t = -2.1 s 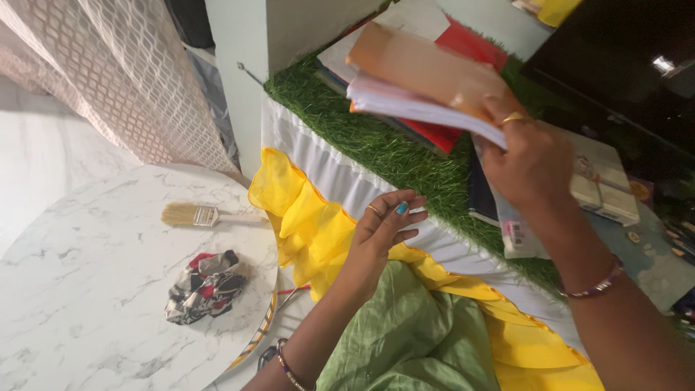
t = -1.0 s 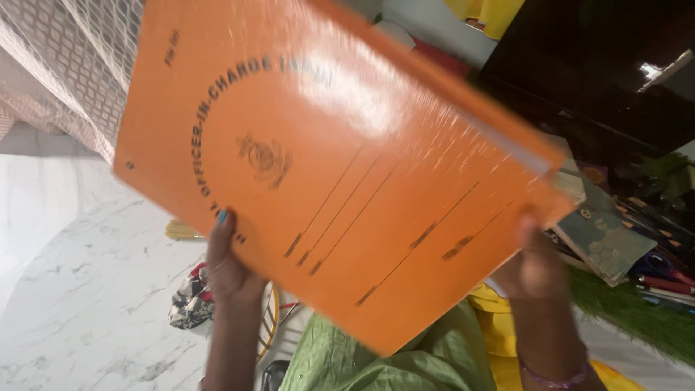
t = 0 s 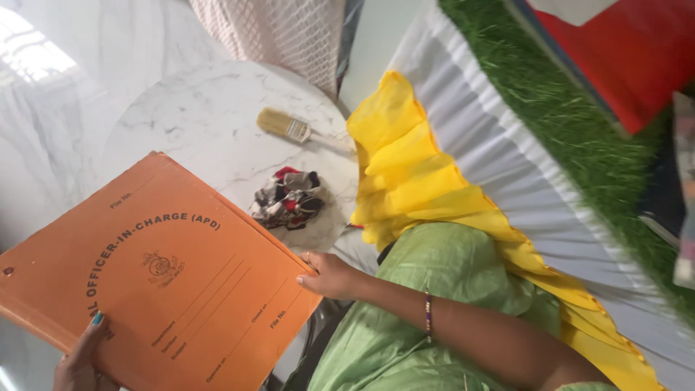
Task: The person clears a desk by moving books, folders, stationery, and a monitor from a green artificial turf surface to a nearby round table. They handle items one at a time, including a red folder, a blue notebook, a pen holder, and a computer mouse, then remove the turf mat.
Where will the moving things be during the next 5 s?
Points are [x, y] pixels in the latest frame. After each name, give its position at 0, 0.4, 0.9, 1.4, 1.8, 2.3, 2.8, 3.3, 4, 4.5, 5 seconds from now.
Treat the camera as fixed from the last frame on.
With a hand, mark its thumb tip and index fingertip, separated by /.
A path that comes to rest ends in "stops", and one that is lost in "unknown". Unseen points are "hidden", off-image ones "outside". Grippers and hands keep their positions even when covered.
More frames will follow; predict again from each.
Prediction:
orange file folder: [168, 277] [183, 282] [177, 220] [166, 216] [142, 189] stops
left hand: [100, 321]/[106, 306] [125, 302]/[123, 296] [127, 221]/[97, 225] [229, 246]/[206, 232] [287, 246]/[281, 227] [377, 270]/[381, 249] [554, 303]/[568, 292] outside/[685, 242] outside/[677, 204] [604, 135]/[603, 134] [601, 141]/[609, 142]
right hand: [299, 280]/[295, 262] [292, 277]/[293, 260] [268, 242]/[279, 219] [266, 257]/[274, 231] [297, 257]/[292, 235] [407, 272]/[397, 255] [667, 334]/[679, 304] outside outside [666, 194]/[675, 170] [662, 186]/[667, 163]

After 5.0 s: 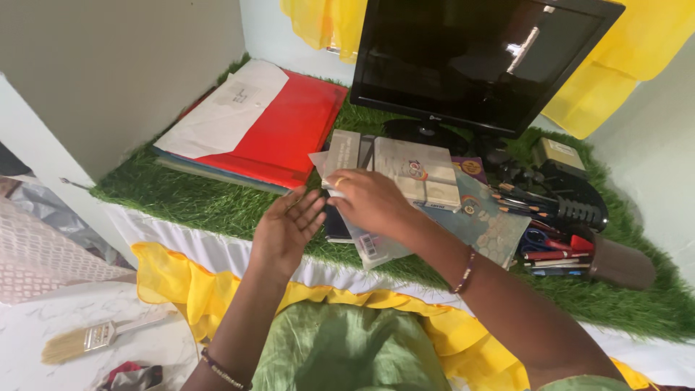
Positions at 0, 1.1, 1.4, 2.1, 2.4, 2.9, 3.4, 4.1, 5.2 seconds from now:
gray hardcover book with logo: [393, 172] [386, 170] [377, 178] [282, 248] [138, 385] outside outside outside outside
left hand: [288, 196]/[303, 190] [380, 187]/[384, 188] [388, 192]/[380, 187] [262, 271]/[271, 252] outside outside outside outside [297, 350]/[310, 333]
right hand: [335, 201]/[331, 185] [390, 154]/[404, 144] [390, 163]/[396, 148] [361, 226]/[352, 206] [257, 332]/[247, 307] outside outside outside [368, 323]/[358, 300]

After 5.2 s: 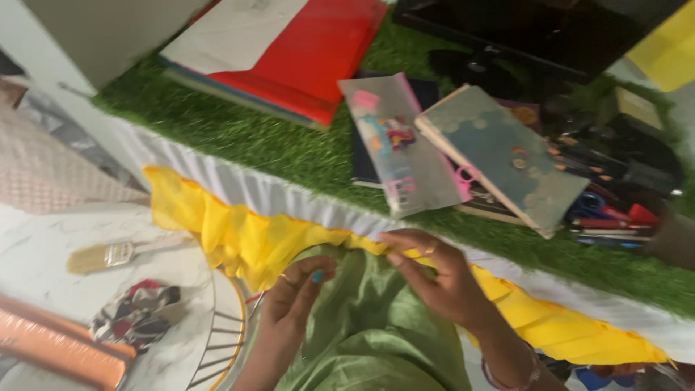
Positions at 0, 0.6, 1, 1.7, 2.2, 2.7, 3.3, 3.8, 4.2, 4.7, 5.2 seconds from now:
light blue 2019 diary: [500, 157] [500, 157] [524, 139] [542, 113] [577, 102] [496, 145] [263, 235] [117, 346] outside outside outside
left hand: [316, 280]/[328, 266] [452, 227]/[459, 220] [472, 220]/[478, 212] [520, 168]/[507, 161] [512, 165]/[510, 159] [446, 188]/[442, 177] [250, 286]/[251, 261] [142, 389]/[144, 365] outside outside outside
right hand: [392, 261]/[383, 238] [513, 234]/[526, 200] [532, 217]/[539, 192] [554, 167]/[582, 153] [632, 150]/[651, 133] [546, 200]/[557, 157] [352, 278]/[351, 225] [246, 339]/[238, 290] [196, 361]/[187, 332] [166, 363]/[162, 349] [146, 373]/[147, 358]

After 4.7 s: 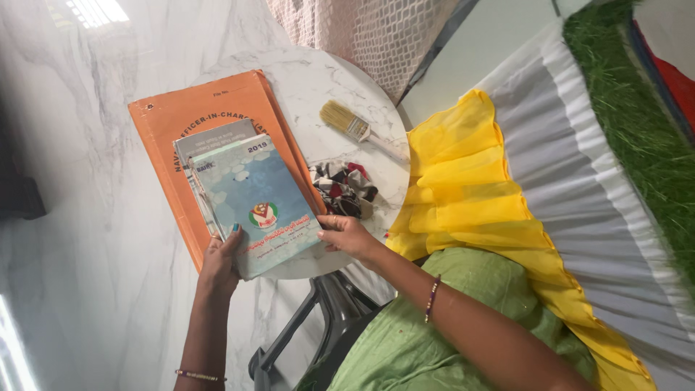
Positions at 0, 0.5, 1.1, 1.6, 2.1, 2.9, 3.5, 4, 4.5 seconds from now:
light blue 2019 diary: [255, 204] [242, 185] [234, 171] stops
left hand: [236, 228]/[235, 226] [215, 214]/[208, 207] [259, 232]/[256, 217] [395, 238]/[396, 214] [549, 286]/[557, 273] outside outside outside outside
right hand: [319, 234]/[317, 218] [302, 227]/[301, 213] [302, 244]/[297, 227] [425, 255]/[421, 222] [646, 332]/[673, 306] outside outside outside outside

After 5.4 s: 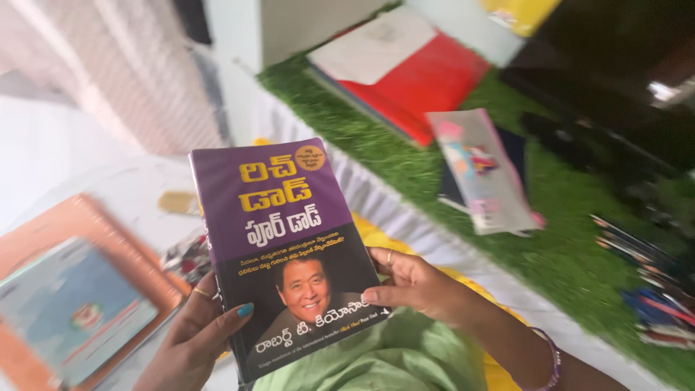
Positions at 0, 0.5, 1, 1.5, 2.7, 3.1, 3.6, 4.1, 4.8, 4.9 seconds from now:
purple and black paperback book: [288, 252] [150, 294] [117, 314] [112, 312] [61, 309] stops
translucent unicorn zip pouch: [480, 171] [480, 171] [480, 171] [480, 171] [480, 171] [480, 171] [454, 165] [458, 192] [353, 200] [321, 205]
left hand: [244, 309]/[242, 262] [132, 359]/[117, 329] [102, 364]/[92, 350] [87, 362]/[74, 358] [253, 259]/[254, 237] [385, 226]/[393, 210] [416, 209]/[414, 191] [423, 218]/[424, 206] [342, 234]/[339, 207] [313, 239]/[310, 212]
right hand: [366, 298]/[344, 257] [234, 305]/[221, 275] [193, 316]/[184, 293] [189, 314]/[180, 290] [286, 248]/[279, 226] [459, 197]/[463, 175] [473, 189]/[502, 173] [476, 214]/[470, 203] [388, 248]/[380, 218] [361, 252]/[352, 221]

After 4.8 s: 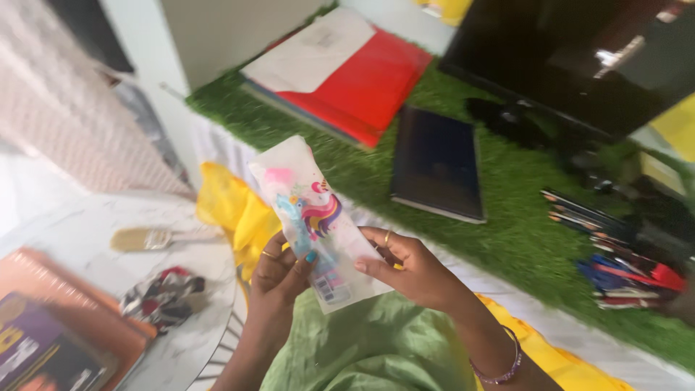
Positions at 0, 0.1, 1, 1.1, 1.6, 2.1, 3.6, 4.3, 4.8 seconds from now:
translucent unicorn zip pouch: [315, 223] [282, 232] [39, 357] [36, 368] [46, 369] [17, 372] stops
dark navy diary: [438, 163] [438, 163] [438, 163] [438, 163] [438, 163] [438, 163] [430, 184] [380, 231] [195, 275]
left hand: [309, 258]/[304, 228] [279, 267]/[274, 237] [53, 388]/[40, 370] outside/[39, 383] outside [154, 327]/[149, 304] [386, 207]/[387, 199] [330, 295]/[333, 267] [162, 368]/[161, 336]
right hand: [358, 267]/[348, 235] [330, 274]/[320, 241] [117, 369]/[105, 331] [112, 377]/[97, 339] [136, 386]/[120, 358] [168, 341]/[156, 305] [466, 214]/[474, 195] [432, 292]/[439, 240] [270, 321]/[260, 264]

